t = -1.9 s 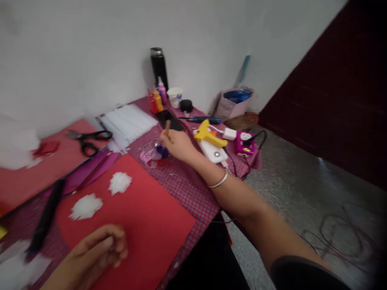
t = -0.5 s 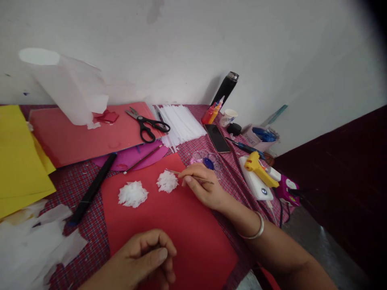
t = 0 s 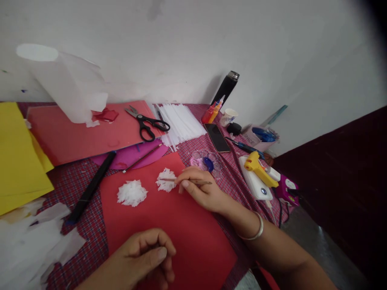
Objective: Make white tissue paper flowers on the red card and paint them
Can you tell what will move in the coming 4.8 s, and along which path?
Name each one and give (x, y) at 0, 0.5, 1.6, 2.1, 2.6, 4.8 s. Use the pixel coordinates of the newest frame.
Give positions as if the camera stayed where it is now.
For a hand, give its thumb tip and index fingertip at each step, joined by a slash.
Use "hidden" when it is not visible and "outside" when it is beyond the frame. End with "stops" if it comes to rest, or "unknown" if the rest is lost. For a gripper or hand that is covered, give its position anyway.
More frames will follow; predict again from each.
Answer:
thin wooden paint stick: (186, 180) (184, 192) (228, 147) (225, 147) stops
right hand: (182, 182)/(175, 186) (178, 197)/(172, 202) (227, 137)/(222, 148) (225, 139)/(221, 149) stops

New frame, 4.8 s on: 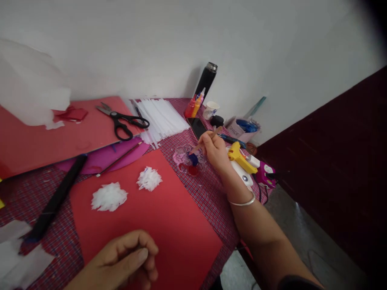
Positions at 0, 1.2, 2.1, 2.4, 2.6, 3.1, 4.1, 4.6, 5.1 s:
thin wooden paint stick: (204, 142) (176, 161) (207, 143) (204, 146) (207, 143) (175, 159) (175, 158) (205, 146) (205, 146)
right hand: (202, 133)/(199, 144) (174, 155)/(171, 162) (200, 139)/(201, 147) (200, 138)/(201, 148) (205, 134)/(203, 144) (177, 153)/(172, 159) (178, 152)/(173, 158) (203, 134)/(202, 147) (204, 134)/(203, 146)

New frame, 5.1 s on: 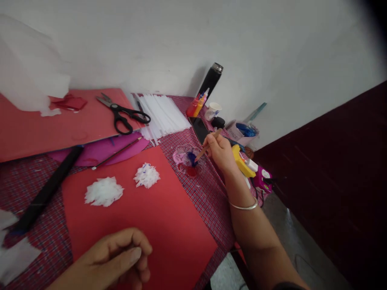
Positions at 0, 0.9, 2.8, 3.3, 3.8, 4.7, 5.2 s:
thin wooden paint stick: (207, 146) (172, 163) (206, 146) (181, 158) (177, 162) (210, 145) (208, 146)
right hand: (206, 133)/(205, 145) (179, 154)/(173, 161) (206, 134)/(205, 146) (187, 146)/(182, 155) (182, 151)/(177, 159) (213, 130)/(208, 143) (208, 133)/(205, 145)

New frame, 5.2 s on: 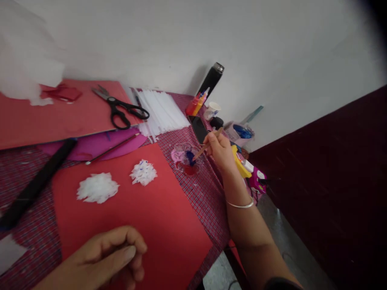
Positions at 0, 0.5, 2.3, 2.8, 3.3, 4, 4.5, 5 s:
thin wooden paint stick: (207, 145) (171, 163) (210, 144) (207, 145) (177, 160) (181, 156) (204, 143) (207, 142)
right hand: (207, 131)/(204, 143) (177, 155)/(171, 161) (213, 128)/(207, 141) (209, 131)/(205, 142) (181, 150)/(176, 159) (183, 147)/(179, 155) (210, 132)/(202, 142) (207, 132)/(204, 143)

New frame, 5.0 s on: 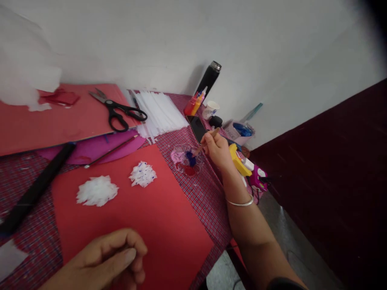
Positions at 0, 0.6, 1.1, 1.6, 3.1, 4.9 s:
thin wooden paint stick: (206, 142) (175, 161) (173, 161) (174, 160) (209, 141) (209, 143)
right hand: (205, 132)/(203, 143) (180, 153)/(173, 160) (176, 155)/(170, 161) (177, 155)/(168, 159) (211, 130)/(205, 140) (206, 131)/(203, 144)

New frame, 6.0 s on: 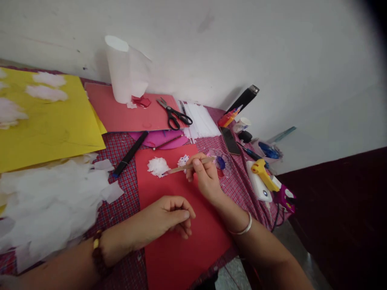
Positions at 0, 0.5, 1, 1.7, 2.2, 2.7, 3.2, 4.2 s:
thin wooden paint stick: (189, 166) (188, 164) (180, 168) (189, 161) (186, 163) (190, 158) (243, 155) (226, 153)
right hand: (194, 159)/(188, 166) (193, 161)/(185, 162) (187, 169)/(176, 166) (194, 158)/(184, 158) (195, 157)/(186, 158) (198, 155)/(190, 156) (253, 142)/(243, 151) (235, 144)/(228, 151)

